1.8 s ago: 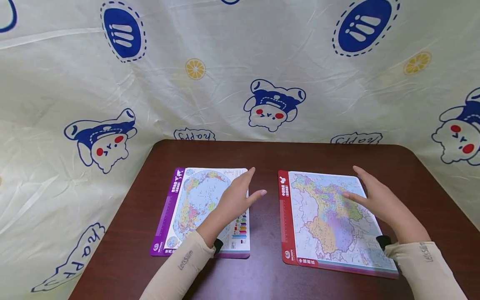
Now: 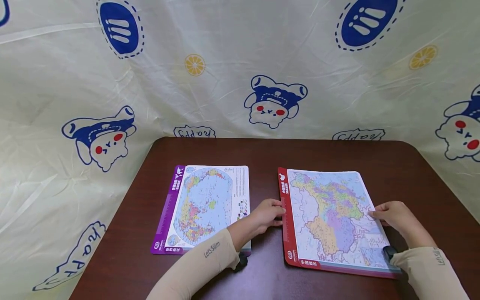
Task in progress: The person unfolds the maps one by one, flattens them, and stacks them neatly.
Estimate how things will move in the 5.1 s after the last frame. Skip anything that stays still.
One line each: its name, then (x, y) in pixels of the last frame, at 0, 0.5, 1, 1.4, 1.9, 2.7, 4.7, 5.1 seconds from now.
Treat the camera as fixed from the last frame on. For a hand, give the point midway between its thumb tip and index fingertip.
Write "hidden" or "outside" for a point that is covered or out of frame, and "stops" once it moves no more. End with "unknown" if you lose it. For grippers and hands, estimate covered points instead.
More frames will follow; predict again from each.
red-edged folding China map: (332, 219) (324, 207) (306, 190) (286, 186) (276, 189) (277, 184) (290, 177) (286, 180)
left hand: (293, 206) (288, 195) (266, 182) (245, 181) (234, 184) (215, 179) (184, 161) (186, 162)
right hand: (375, 213) (371, 198) (357, 184) (339, 182) (332, 183) (350, 172) (415, 162) (407, 159)

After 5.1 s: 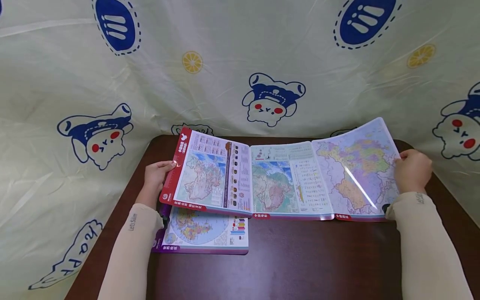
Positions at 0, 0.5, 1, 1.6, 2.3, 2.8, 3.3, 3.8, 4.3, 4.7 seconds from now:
red-edged folding China map: (283, 178) (286, 181) (284, 179) (280, 178) (281, 175) (280, 165) (278, 163) (280, 162) stops
purple-edged folding world map: (203, 223) (203, 223) (203, 223) (203, 223) (203, 223) (203, 223) (203, 223) (203, 223) (198, 213) (198, 212)
left hand: (183, 161) (184, 168) (188, 171) (222, 197) (226, 202) (228, 189) (227, 189) (193, 194) (179, 215) (176, 215)
right hand: (404, 158) (400, 161) (382, 158) (337, 194) (335, 201) (331, 189) (331, 189) unknown

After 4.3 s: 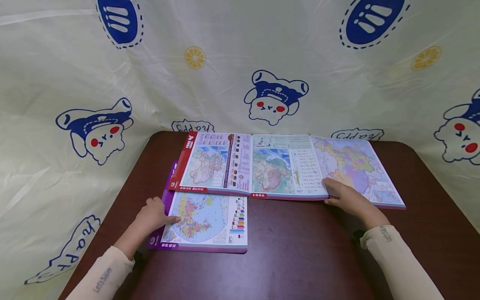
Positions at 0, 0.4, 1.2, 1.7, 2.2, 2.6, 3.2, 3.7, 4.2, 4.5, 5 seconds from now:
purple-edged folding world map: (202, 213) (202, 213) (205, 215) (206, 244) (197, 250) (221, 219) (242, 179) (247, 175) (257, 164) (257, 162) (258, 158)
left hand: (179, 213) (176, 212) (177, 212) (174, 236) (162, 251) (185, 225) (210, 197) (216, 193) (218, 192) (217, 194) (213, 192)
right hand: (330, 189) (330, 189) (328, 191) (327, 193) (327, 193) (327, 193) (308, 191) (304, 207) (309, 198) (305, 195) (311, 195)

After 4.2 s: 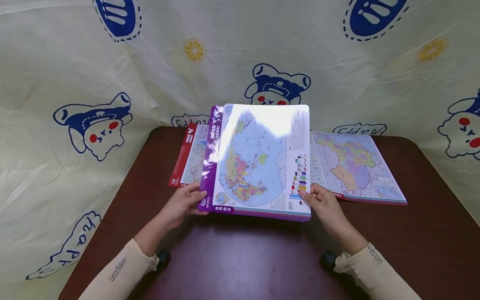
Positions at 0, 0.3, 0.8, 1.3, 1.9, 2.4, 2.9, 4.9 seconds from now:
purple-edged folding world map: (257, 161) (257, 159) (259, 155) (263, 153) (288, 148) (295, 143) (293, 150) (289, 161)
left hand: (218, 188) (217, 190) (213, 189) (202, 185) (186, 181) (184, 175) (185, 171) (199, 169)
right hand: (309, 195) (306, 191) (312, 192) (338, 183) (383, 181) (412, 183) (420, 184) (390, 171)

